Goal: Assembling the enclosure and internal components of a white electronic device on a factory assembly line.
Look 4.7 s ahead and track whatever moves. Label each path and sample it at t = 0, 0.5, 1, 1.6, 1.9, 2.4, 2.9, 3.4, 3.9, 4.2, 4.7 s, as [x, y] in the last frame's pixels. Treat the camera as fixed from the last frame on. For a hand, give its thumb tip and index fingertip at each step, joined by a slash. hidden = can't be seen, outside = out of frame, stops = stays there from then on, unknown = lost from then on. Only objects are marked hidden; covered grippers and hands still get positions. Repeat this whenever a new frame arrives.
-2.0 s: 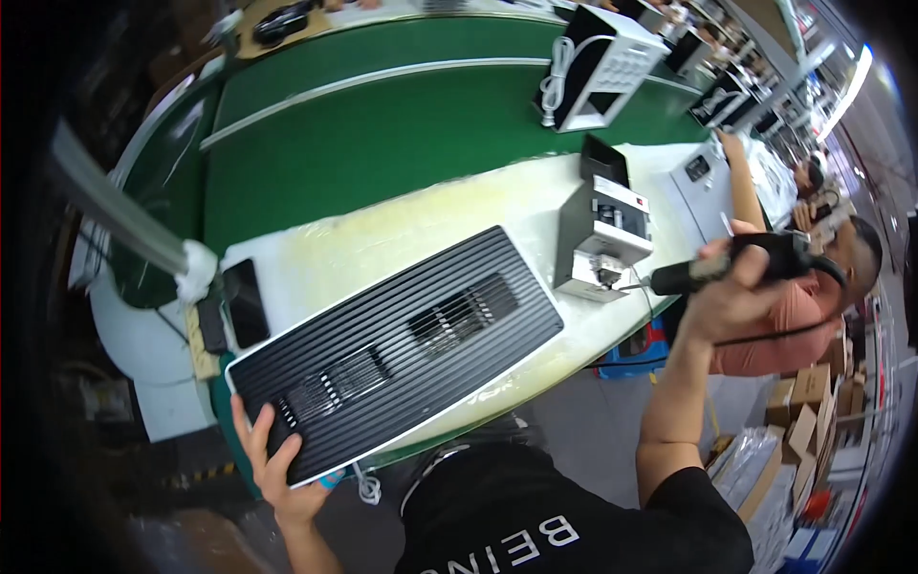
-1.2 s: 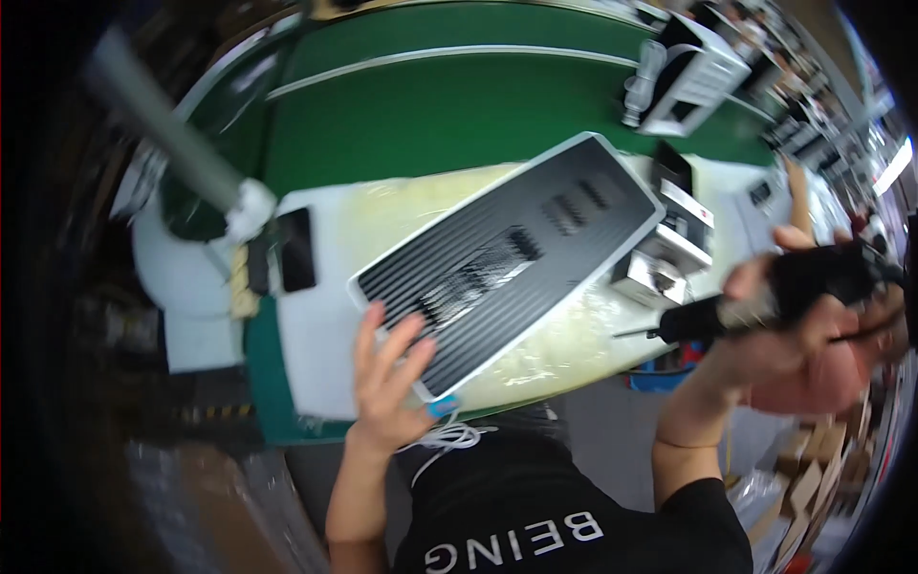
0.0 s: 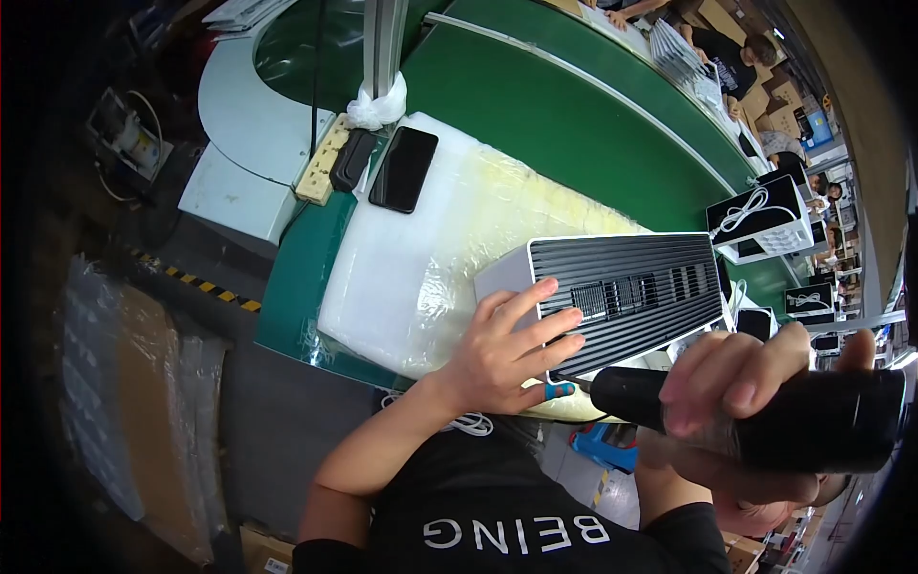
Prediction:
white appliance with black ribbed side panels: [617, 300] [603, 299] [572, 284] [549, 345] [630, 347] [608, 347] [584, 353] [586, 355] [592, 356] stops
black corded electric screwdriver: [746, 413] [760, 375] [666, 398] [710, 395] [765, 383] [780, 372] [818, 310] [812, 310] [813, 306] [809, 294] [814, 342]
left hand: [553, 376]/[576, 340] [526, 364]/[505, 301] [436, 310]/[419, 277] [460, 305]/[443, 229] [650, 315]/[646, 278] [658, 316]/[668, 304] stops
right hand: [764, 532]/[881, 302] [804, 382]/[797, 329] [685, 399]/[658, 369] [725, 403]/[693, 374] [785, 396]/[790, 379] [810, 384]/[818, 362] [866, 319]/[860, 280] [859, 334]/[860, 281] [852, 321]/[854, 276] [839, 306]/[839, 260] [849, 357]/[851, 318]

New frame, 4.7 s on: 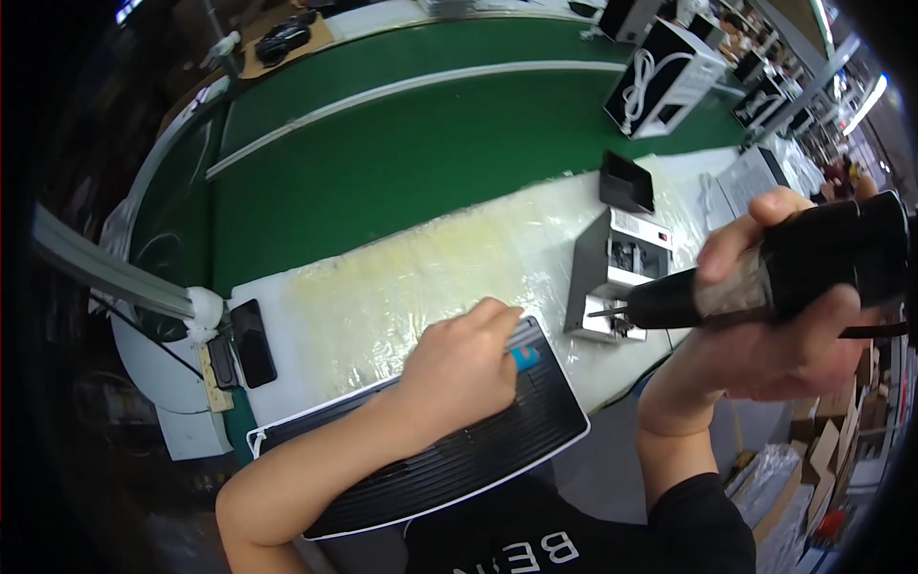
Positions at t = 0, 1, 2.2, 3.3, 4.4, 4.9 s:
white appliance with black ribbed side panels: [430, 448] [412, 437] [399, 442] [427, 415] [401, 445] [426, 407]
black corded electric screwdriver: [760, 280] [758, 396] [587, 350] outside [185, 463] [756, 444]
left hand: [505, 353]/[516, 321] [375, 430]/[356, 376] [326, 415]/[311, 382] [351, 448]/[321, 408] [357, 449]/[325, 411] [345, 449]/[320, 401]

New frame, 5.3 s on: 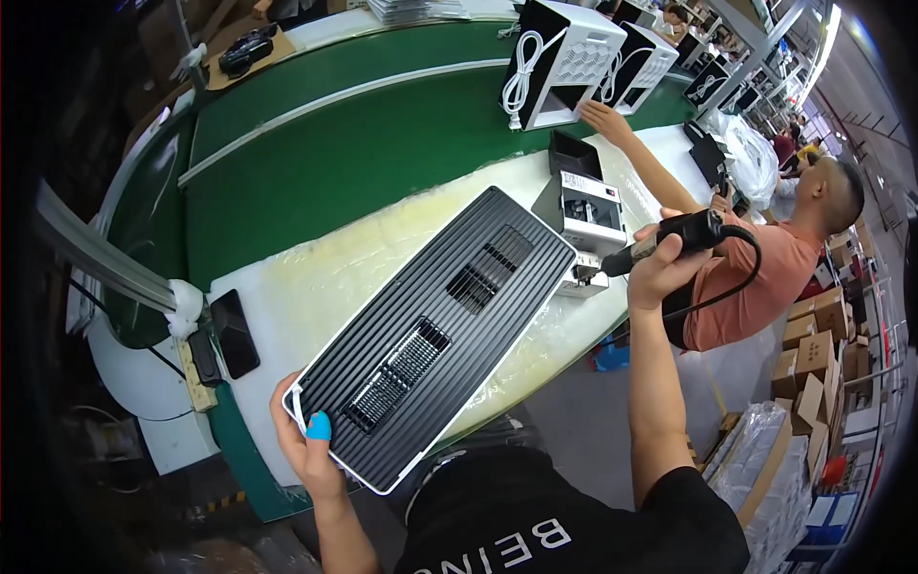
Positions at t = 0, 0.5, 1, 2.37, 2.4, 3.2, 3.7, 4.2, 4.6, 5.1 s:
white appliance with black ribbed side panels: [433, 333] [403, 362] [390, 405] [432, 343] [432, 340] [324, 72] [331, 79] [351, 204] stops
black corded electric screwdriver: [660, 244] [674, 267] [176, 393] [595, 304] [596, 302] [516, 330] [471, 285] [484, 287] stops
left hand: [318, 415]/[295, 374] [347, 403]/[315, 363] [353, 402]/[322, 364] [343, 380]/[353, 398] [340, 387]/[348, 401] [293, 73]/[332, 36] [280, 156]/[299, 116] [332, 484]/[321, 472] [387, 479]/[388, 471] outside/[435, 571]
right hand: [681, 233]/[692, 217] [851, 277]/[752, 100] unknown

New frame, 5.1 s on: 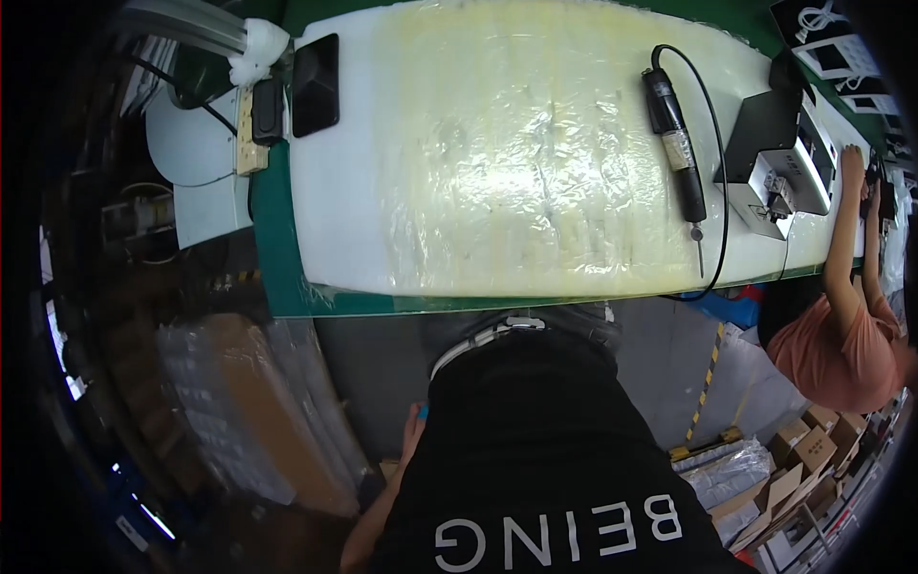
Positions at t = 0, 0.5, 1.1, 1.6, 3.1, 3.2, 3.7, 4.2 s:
left hand: [420, 416]/[426, 412] [426, 394]/[428, 383] [453, 374]/[463, 357] [468, 354]/[463, 353] [438, 325]/[429, 328] [439, 326]/[432, 326] [461, 359]/[462, 349] [439, 392]/[438, 376]
right hand: [615, 404]/[601, 403] [622, 376]/[620, 371] [588, 357]/[593, 349] [585, 358]/[593, 354] [591, 305]/[594, 300] [593, 306]/[597, 299] [579, 349]/[586, 343] [612, 369]/[617, 359]

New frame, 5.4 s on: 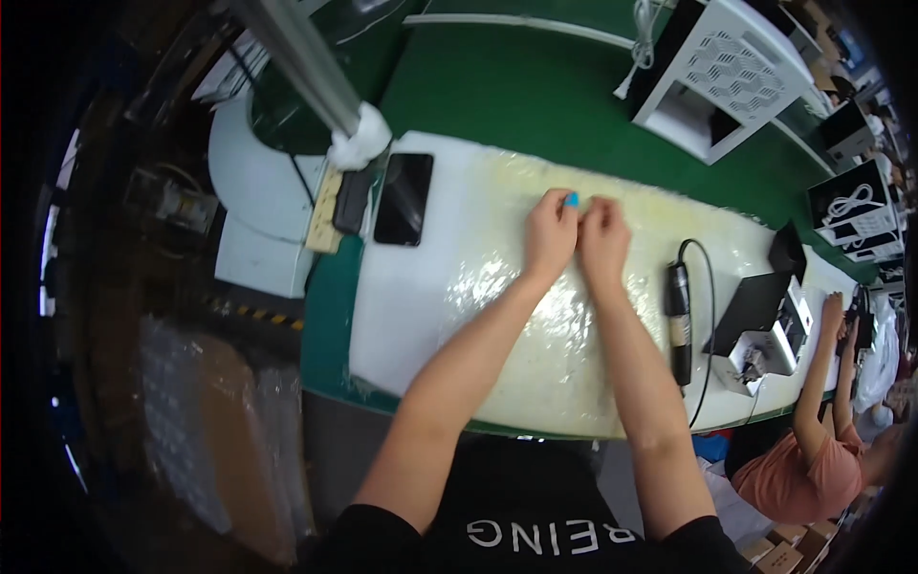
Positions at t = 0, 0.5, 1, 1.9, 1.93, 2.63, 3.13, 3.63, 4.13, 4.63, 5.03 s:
left hand: [580, 199]/[583, 198] [558, 198]/[564, 188] [536, 187]/[545, 182] [525, 212]/[546, 216] [524, 213]/[546, 217] [526, 195]/[535, 190] [552, 197]/[553, 185] [554, 214]/[559, 199] [556, 214]/[552, 215] [554, 199]/[549, 203] [564, 202]/[565, 207]
right hand: [600, 203]/[596, 201] [586, 211]/[584, 209] [553, 201]/[547, 198] [544, 198]/[548, 186] [544, 199]/[549, 187] [556, 205]/[556, 197] [566, 208]/[569, 195] [569, 220]/[574, 224] [572, 216]/[580, 219] [578, 204]/[577, 206] [580, 203]/[570, 203]

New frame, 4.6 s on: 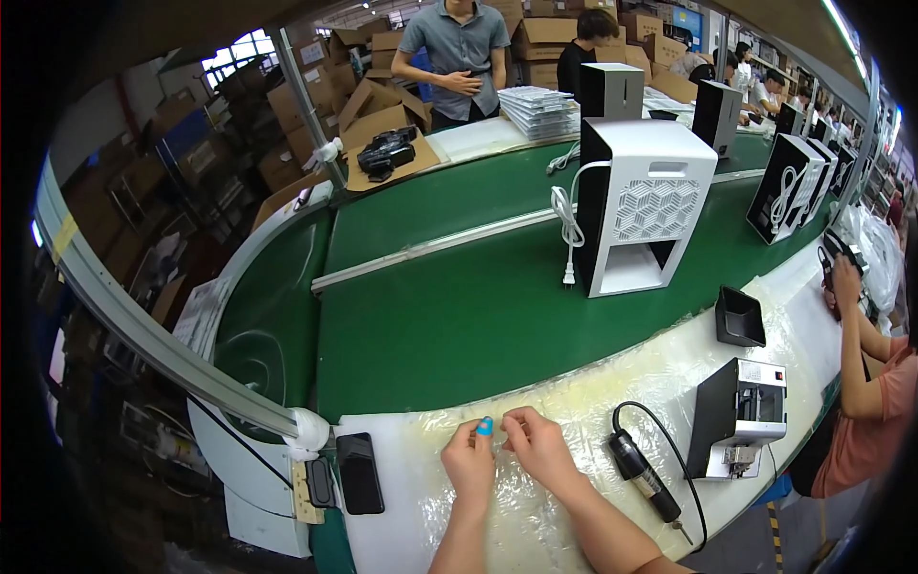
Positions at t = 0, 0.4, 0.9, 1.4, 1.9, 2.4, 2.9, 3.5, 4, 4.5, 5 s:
left hand: [488, 424]/[487, 426] [496, 424]/[501, 426] [506, 425]/[508, 421] [496, 425]/[501, 424] [502, 426]/[507, 416] [514, 431]/[515, 415] [496, 423]/[501, 415] [477, 422]/[480, 417] [473, 420]/[478, 417] [478, 420]/[485, 419] [477, 422]/[485, 415]
right hand: [506, 426]/[508, 424] [507, 423]/[502, 424] [515, 418]/[509, 424] [505, 420]/[505, 428] [514, 417]/[512, 421] [536, 404]/[527, 411] [509, 413]/[501, 416] [490, 431]/[492, 427] [487, 433]/[487, 426] [488, 433]/[495, 430] [483, 438]/[493, 435]

